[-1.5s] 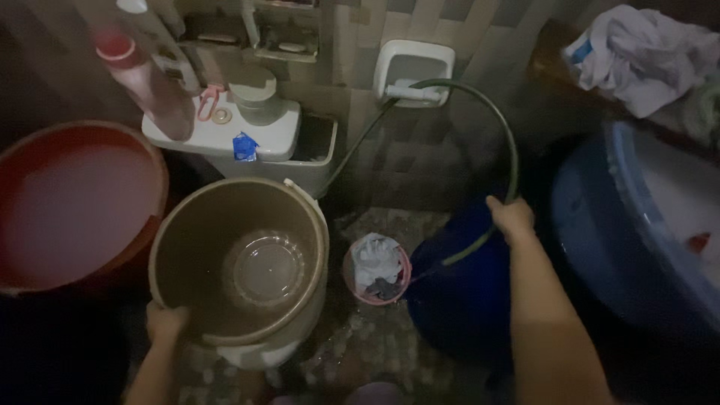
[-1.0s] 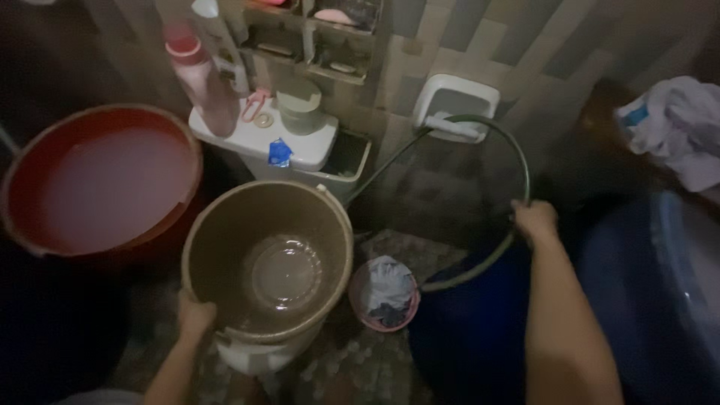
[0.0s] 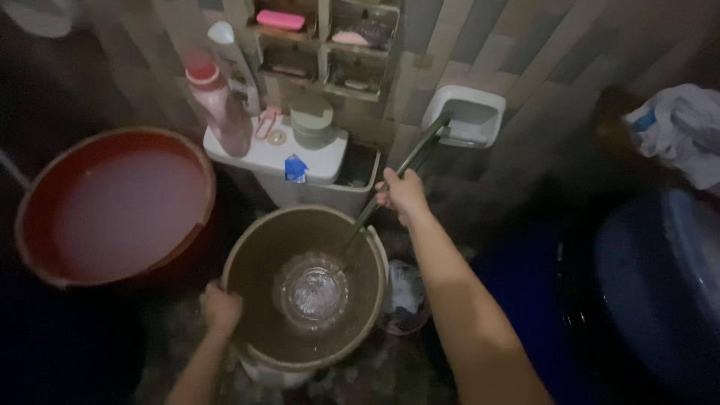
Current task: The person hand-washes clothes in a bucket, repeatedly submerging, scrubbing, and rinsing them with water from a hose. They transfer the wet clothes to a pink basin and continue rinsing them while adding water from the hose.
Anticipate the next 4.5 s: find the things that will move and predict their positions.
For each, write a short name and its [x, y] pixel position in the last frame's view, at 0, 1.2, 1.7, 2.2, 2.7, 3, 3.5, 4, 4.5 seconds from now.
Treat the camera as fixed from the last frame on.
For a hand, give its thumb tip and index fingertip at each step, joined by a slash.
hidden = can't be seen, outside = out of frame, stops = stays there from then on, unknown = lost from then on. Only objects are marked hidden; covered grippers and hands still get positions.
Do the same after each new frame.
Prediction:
brown plastic bucket: [306, 287] [354, 214] [354, 214] [291, 305] [292, 289] [293, 291] [310, 298] stops
green water hose: [411, 160] [452, 121] [493, 195] [551, 221] [419, 250] [322, 291] [225, 210] [254, 249] [308, 238]
left hand: [234, 294]/[218, 284] [431, 122]/[424, 126] [410, 169]/[417, 141] [217, 335]/[200, 331] [227, 300]/[209, 304] [235, 315]/[222, 313] [266, 323]/[233, 312] [248, 303]/[231, 299] [270, 344]/[250, 311]
right hand: [389, 171]/[391, 175] [472, 168]/[475, 173] [489, 219]/[485, 227] [542, 253]/[542, 253] [463, 266]/[464, 248] [388, 268]/[363, 255] [251, 241]/[245, 240] [327, 220]/[320, 192] [318, 197]/[318, 190]

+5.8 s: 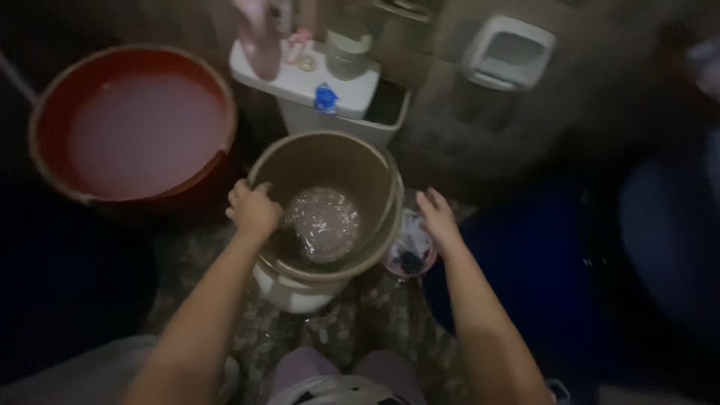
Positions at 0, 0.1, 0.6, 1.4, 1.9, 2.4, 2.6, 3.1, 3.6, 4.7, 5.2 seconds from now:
brown plastic bucket: [324, 207] [323, 206] [308, 203] [308, 203] [308, 203] [314, 210] [309, 218] [214, 283] [145, 305] [208, 307] [208, 307]
green water hose: [382, 223] [382, 223] [382, 223] [382, 223] [382, 223] [382, 223] [376, 225] [260, 247] [166, 283] [176, 302] hidden
left hand: [274, 206]/[268, 184] [293, 199]/[287, 175] [484, 193]/[481, 174] [413, 178]/[463, 172] [233, 223]/[239, 221] [273, 268]/[243, 280] [257, 277]/[240, 282] [203, 361]/[197, 360] [183, 354]/[179, 356] [122, 341]/[147, 315] [240, 204]/[283, 174]
right hand: [420, 195]/[430, 189] [428, 192]/[433, 187] [541, 232]/[539, 209] [698, 212]/[615, 179] [419, 176]/[403, 174] [372, 186]/[383, 175] [365, 193]/[365, 184] [251, 227]/[258, 219] [179, 237]/[212, 254] [198, 218]/[181, 235] [401, 152]/[369, 147]

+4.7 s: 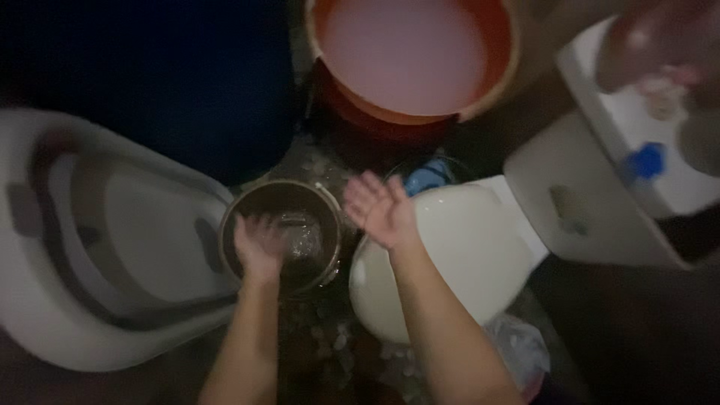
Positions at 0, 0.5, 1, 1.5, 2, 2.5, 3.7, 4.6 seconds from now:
small pink bucket: [520, 358] [520, 358] [520, 358] [515, 366] [540, 388] outside [553, 306] [526, 288]
dark gray garment: [491, 383] [491, 383] [491, 383] [491, 383] [491, 383] [491, 383] [491, 383] [417, 294]
white garment: [520, 347] [520, 347] [520, 347] [520, 347] [520, 347] [520, 347] [520, 347] [510, 253]
left hand: [233, 217]/[263, 210] [497, 224]/[558, 229] [544, 333]/[535, 345] [496, 306]/[502, 314] [536, 392]/[527, 380] outside [581, 247]/[565, 236] [487, 287]/[519, 256]
right hand: [395, 176]/[363, 175] outside/[689, 294] outside [580, 397]/[552, 382] [563, 399]/[565, 399] outside [599, 265]/[600, 261] [493, 313]/[489, 307]

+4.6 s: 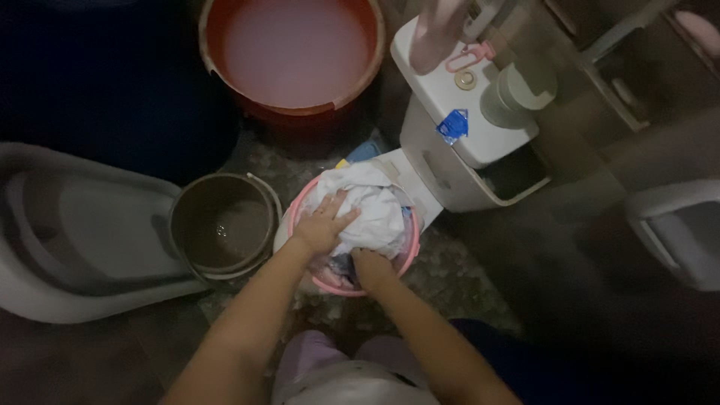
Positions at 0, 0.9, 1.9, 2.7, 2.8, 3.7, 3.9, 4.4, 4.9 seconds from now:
dark gray garment: [349, 266] [378, 239] [399, 251] [365, 252] [362, 252] [368, 242] [388, 230] [388, 232] [386, 253]
left hand: [335, 240]/[358, 212] [340, 249]/[336, 233] [366, 233]/[364, 232] [336, 240]/[353, 232] [338, 262]/[350, 248] [355, 274]/[362, 224] [379, 242]/[387, 213] [365, 218]/[376, 203] [386, 219]/[383, 226]
right hand: [358, 263]/[358, 259] [393, 262]/[409, 247] [421, 270]/[425, 257] [397, 264]/[403, 251] [363, 261]/[367, 254] [383, 241]/[383, 236] [385, 257]/[386, 221] [391, 254]/[396, 226] [406, 232]/[399, 227]

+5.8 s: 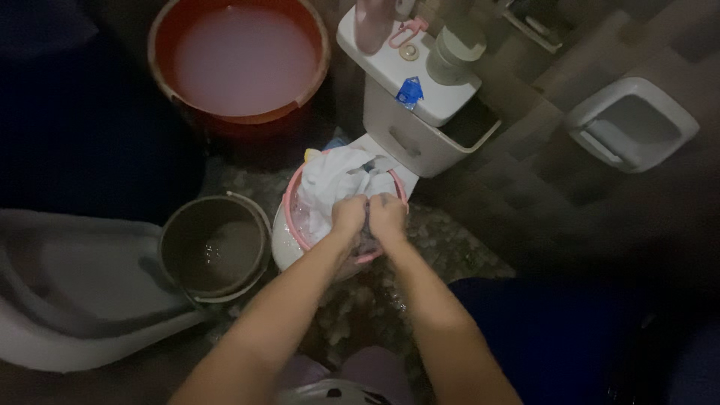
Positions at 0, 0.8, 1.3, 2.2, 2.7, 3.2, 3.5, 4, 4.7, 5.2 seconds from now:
green water hose: hidden hidden [248, 313] [122, 156] [315, 93] [370, 79] [363, 124] [295, 165] [331, 160] [290, 130]
small pink bucket: [343, 211] [343, 211] [343, 211] [343, 211] [343, 211] [343, 211] [343, 211] [354, 208] [350, 199] [350, 199]
dark gray garment: [368, 225] [364, 224] [359, 233] [356, 231] [356, 231] [356, 231] [356, 231] [356, 231] [368, 201] [365, 225]
white garment: [335, 183] [335, 183] [335, 183] [335, 183] [335, 183] [335, 183] [335, 183] [335, 183] [335, 183] [351, 177]
left hand: [363, 199]/[367, 204] [257, 249]/[261, 245] [190, 296]/[186, 304] [138, 219]/[136, 193] [270, 117]/[273, 97] [344, 88]/[342, 72] [343, 134]/[333, 128] [262, 185]/[254, 181] [309, 192]/[315, 165] [348, 197]/[352, 170]
right hand: [375, 195]/[376, 199] [369, 214]/[384, 190] [350, 217]/[352, 212] [328, 155]/[336, 91] [376, 118]/[378, 101] [401, 130]/[415, 131] [386, 157]/[395, 154] [409, 195]/[413, 189] [379, 204]/[393, 204] [371, 204]/[376, 192]

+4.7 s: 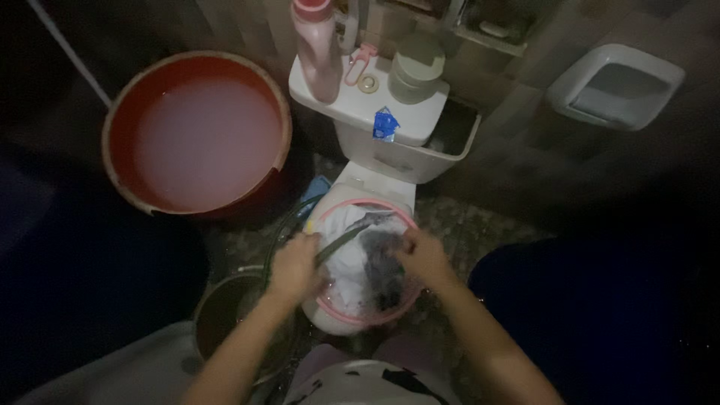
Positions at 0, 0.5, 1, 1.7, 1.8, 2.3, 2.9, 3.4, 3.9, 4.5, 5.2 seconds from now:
green water hose: [335, 245] [283, 232] [283, 232] [348, 250] [348, 234] [364, 208] [408, 190] [408, 190] [408, 190] hidden hidden
small pink bucket: [362, 262] [362, 262] [362, 262] [369, 256] [370, 239] [373, 218] stops
dark gray garment: [385, 264] [388, 281] [401, 276] [404, 224] [404, 224] [413, 201] [426, 202] [397, 227] [435, 171] [407, 216] [439, 190]
white garment: [347, 253] [357, 243] [363, 245] [362, 226] [362, 226] [368, 193] [366, 199] [359, 197] [361, 200] [376, 226] [367, 198]
left hand: [322, 273]/[316, 241] [359, 254]/[353, 224] [374, 260]/[360, 233] [340, 289]/[314, 270] [343, 277]/[318, 260] [365, 270]/[347, 215] [374, 254]/[372, 213] [392, 255]/[391, 223] [407, 225]/[412, 192] [383, 230]/[382, 213] [437, 228]/[440, 180]
right hand: [394, 253]/[407, 246] [382, 246]/[382, 231] [383, 230]/[381, 212] [421, 270]/[427, 245] [422, 259]/[427, 232] [400, 230]/[405, 224] [416, 202]/[421, 202] [387, 211]/[393, 207] [434, 180]/[439, 169] [393, 211]/[396, 205] [447, 189]/[427, 187]

